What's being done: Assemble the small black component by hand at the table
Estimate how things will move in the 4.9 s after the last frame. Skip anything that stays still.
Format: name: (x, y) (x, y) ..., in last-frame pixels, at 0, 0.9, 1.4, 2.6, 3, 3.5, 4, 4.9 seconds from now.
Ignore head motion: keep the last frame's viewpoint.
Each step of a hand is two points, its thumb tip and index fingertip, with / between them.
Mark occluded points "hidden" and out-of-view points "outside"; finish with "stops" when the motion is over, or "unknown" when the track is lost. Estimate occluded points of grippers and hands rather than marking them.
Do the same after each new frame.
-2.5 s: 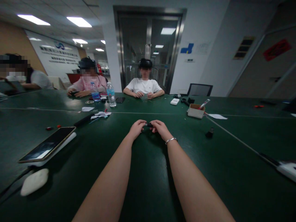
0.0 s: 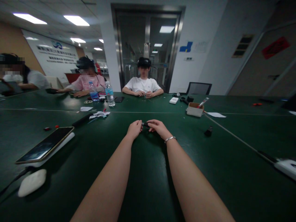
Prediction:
left hand: (142, 120)/(142, 126) (144, 122)/(144, 120) (145, 121)/(144, 120) (141, 120)/(142, 121) (143, 122)/(144, 121) stops

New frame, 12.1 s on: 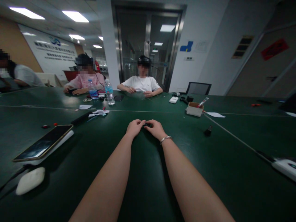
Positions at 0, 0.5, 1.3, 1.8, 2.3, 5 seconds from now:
small black binder clip: (208, 132) (208, 132) (208, 132) (208, 132) (208, 132) (147, 126)

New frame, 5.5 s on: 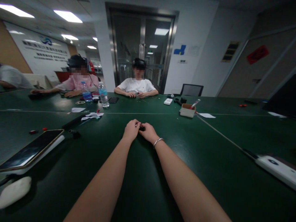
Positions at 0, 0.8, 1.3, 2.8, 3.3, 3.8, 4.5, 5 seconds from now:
left hand: (140, 123)/(140, 124) (139, 126)/(138, 125) (138, 122)/(137, 131) (138, 124)/(139, 120) (136, 121)/(136, 120) (139, 123)/(138, 120) (140, 121)/(140, 122) (142, 125)/(141, 122)
right hand: (138, 131)/(138, 129) (143, 128)/(142, 123) (143, 128)/(141, 123) (144, 126)/(144, 121) (143, 126)/(145, 124) (143, 124)/(143, 125) (144, 122)/(145, 126) (145, 121)/(147, 125)

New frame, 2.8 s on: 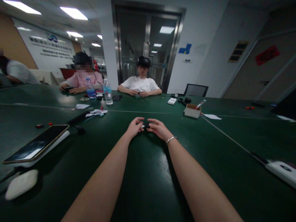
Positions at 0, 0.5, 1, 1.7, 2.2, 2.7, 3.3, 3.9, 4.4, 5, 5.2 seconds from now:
left hand: (142, 123)/(144, 119) (141, 119)/(141, 118) (144, 122)/(143, 118) (144, 119)/(144, 121) (146, 124)/(145, 120) (145, 121)/(144, 125) (142, 119)/(144, 122) (144, 122)/(144, 123) (143, 119)/(143, 126) (143, 119)/(142, 128) (142, 118)/(141, 128)

